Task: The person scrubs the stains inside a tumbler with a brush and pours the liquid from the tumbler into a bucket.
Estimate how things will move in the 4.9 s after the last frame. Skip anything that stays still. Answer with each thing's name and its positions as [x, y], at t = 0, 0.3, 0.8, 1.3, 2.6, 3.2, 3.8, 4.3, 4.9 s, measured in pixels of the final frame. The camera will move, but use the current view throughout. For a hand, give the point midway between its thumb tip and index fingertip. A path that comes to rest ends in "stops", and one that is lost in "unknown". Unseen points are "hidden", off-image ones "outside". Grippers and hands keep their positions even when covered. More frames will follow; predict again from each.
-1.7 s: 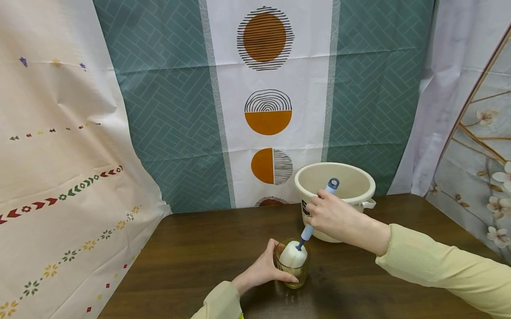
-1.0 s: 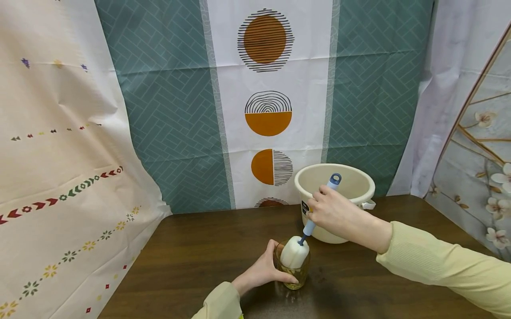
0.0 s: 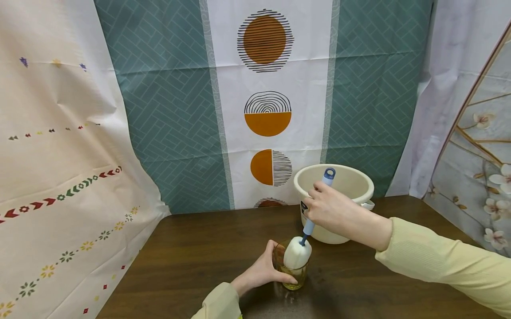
sponge brush with blue handle: [312, 221] [312, 220] [310, 221] [310, 220] [318, 215] [323, 219] [329, 226] [340, 227] [344, 237]
right hand: [312, 212] [314, 213] [311, 213] [313, 210] [322, 210] [327, 212] [335, 220] [350, 226] [362, 238]

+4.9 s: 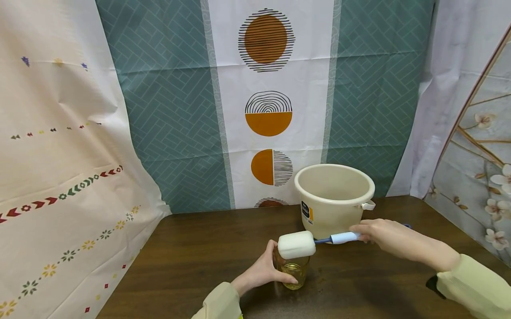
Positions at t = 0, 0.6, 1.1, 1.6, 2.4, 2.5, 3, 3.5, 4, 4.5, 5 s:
sponge brush with blue handle: [345, 237] [349, 237] [374, 236] [384, 247] [378, 260] [378, 260] [379, 262] [379, 265] stops
right hand: [362, 239] [362, 242] [387, 242] [395, 251] [389, 264] [388, 265] [386, 266] [386, 268] [385, 269] [379, 232] [375, 197]

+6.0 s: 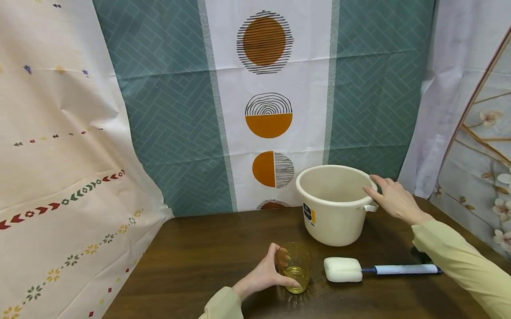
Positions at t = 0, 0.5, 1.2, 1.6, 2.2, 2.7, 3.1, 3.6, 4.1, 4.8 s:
amber glass tumbler: [295, 268] [296, 268] [296, 268] [292, 257] [282, 227] [278, 195] [286, 174] [288, 168] [292, 167] [302, 168]
left hand: [288, 267] [289, 268] [290, 268] [286, 256] [278, 223] [275, 190] [282, 177] [285, 169] [290, 167] [308, 158]

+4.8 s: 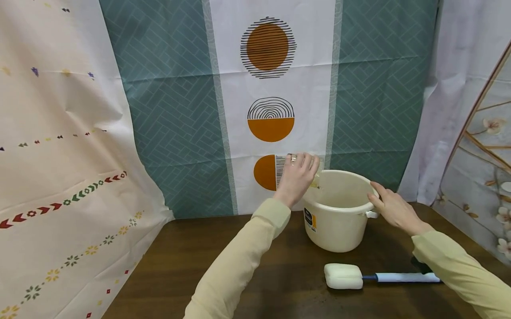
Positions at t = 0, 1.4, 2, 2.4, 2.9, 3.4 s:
amber glass tumbler: [303, 172] [289, 170] [285, 194] [283, 220] [287, 241] [292, 262]
left hand: [310, 162] [286, 171] [281, 190] [280, 215] [283, 239] [288, 259]

